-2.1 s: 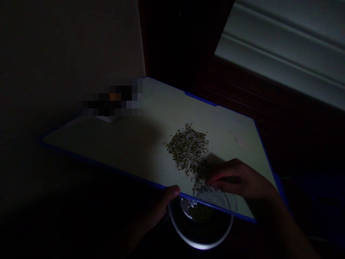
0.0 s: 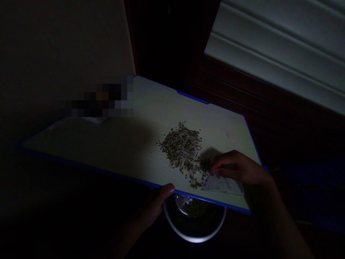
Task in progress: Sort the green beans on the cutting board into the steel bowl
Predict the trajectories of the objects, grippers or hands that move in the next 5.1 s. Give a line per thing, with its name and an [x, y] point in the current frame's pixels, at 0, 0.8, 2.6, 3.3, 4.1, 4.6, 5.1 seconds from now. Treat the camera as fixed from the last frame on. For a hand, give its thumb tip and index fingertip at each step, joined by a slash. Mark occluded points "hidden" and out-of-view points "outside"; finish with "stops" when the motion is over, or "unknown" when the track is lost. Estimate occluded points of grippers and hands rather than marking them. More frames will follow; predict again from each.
clear plastic protractor: [222, 184] [220, 190] [218, 190] [217, 190] [225, 179] [215, 182] [218, 184]
right hand: [215, 174]/[211, 176] [212, 181]/[208, 182] [213, 180]/[207, 181] [212, 183]/[207, 184] [219, 167]/[213, 168] [212, 175]/[206, 173] [216, 178]/[211, 178]

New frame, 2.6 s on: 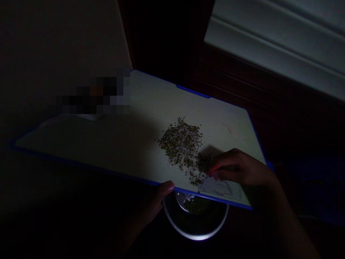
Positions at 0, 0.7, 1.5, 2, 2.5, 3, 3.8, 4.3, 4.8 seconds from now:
clear plastic protractor: [219, 188] [218, 188] [226, 176] [216, 179] [218, 182] [220, 186] [220, 185] [219, 184] [221, 188]
right hand: [214, 178]/[208, 178] [213, 181]/[207, 181] [219, 164]/[214, 165] [213, 172]/[206, 171] [217, 175]/[211, 176] [214, 179]/[209, 180] [215, 177]/[210, 177] [215, 177]/[209, 177] [214, 180]/[208, 180]

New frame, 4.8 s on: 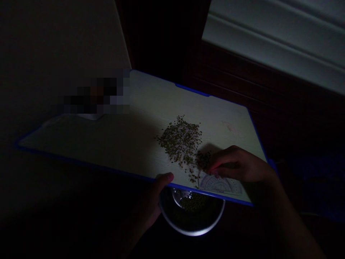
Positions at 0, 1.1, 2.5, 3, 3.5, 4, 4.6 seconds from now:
clear plastic protractor: [220, 184] [216, 183] [229, 167] [230, 179] [225, 186] [227, 169] [226, 172]
right hand: [213, 176]/[208, 177] [211, 175]/[205, 177] [220, 158]/[218, 159] [220, 169]/[215, 169] [220, 180]/[214, 180] [223, 159]/[218, 159] [221, 164]/[218, 164]

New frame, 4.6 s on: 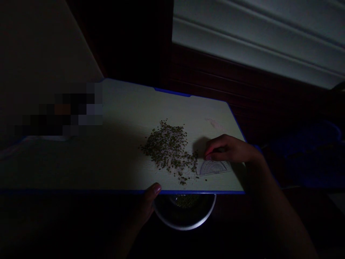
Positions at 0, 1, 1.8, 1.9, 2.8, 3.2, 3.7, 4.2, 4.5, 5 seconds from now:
clear plastic protractor: [213, 167] [211, 175] [213, 171] [214, 171] [212, 173] [213, 172] [211, 171] [211, 174] [214, 176] [212, 180]
left hand: [161, 184]/[161, 192] [160, 184]/[167, 189] [160, 183]/[166, 189] [159, 183]/[166, 187] [161, 183]/[162, 190] stops
right hand: [208, 160]/[205, 161] [207, 169]/[206, 170] [206, 164]/[203, 165] [207, 166]/[204, 166] [207, 167]/[206, 168] [206, 167]/[204, 168] [206, 166]/[204, 167] [205, 167]/[201, 169] [207, 170]/[204, 171] [204, 175]/[201, 175]

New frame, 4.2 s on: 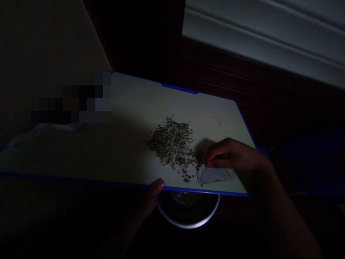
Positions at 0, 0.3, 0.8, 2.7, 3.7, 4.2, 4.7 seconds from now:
clear plastic protractor: [216, 175] [219, 177] [216, 181] [203, 178] [216, 171] [215, 156] [223, 118]
right hand: [209, 167]/[205, 169] [211, 170]/[208, 171] [208, 176]/[205, 175] [215, 183]/[206, 177] [226, 171]/[219, 166] [229, 161]/[219, 155] [230, 116]/[226, 116]

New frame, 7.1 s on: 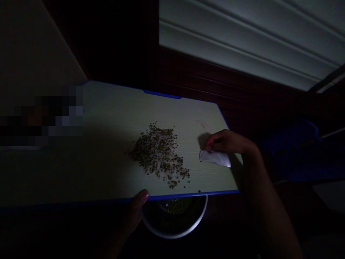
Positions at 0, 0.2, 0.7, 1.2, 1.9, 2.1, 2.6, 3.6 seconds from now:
clear plastic protractor: [215, 158] [212, 165] [212, 181] [208, 180] [203, 182] [207, 184] [201, 183] [196, 188]
left hand: [149, 190]/[144, 197] [149, 190]/[146, 201] [149, 191]/[150, 197] [149, 191]/[153, 200] unknown
right hand: [209, 149]/[208, 152] [202, 158]/[201, 160] [202, 176]/[201, 177] [201, 174]/[200, 173] [199, 178]/[196, 177] [200, 179]/[198, 178] [194, 178]/[192, 178] [189, 182]/[185, 183]

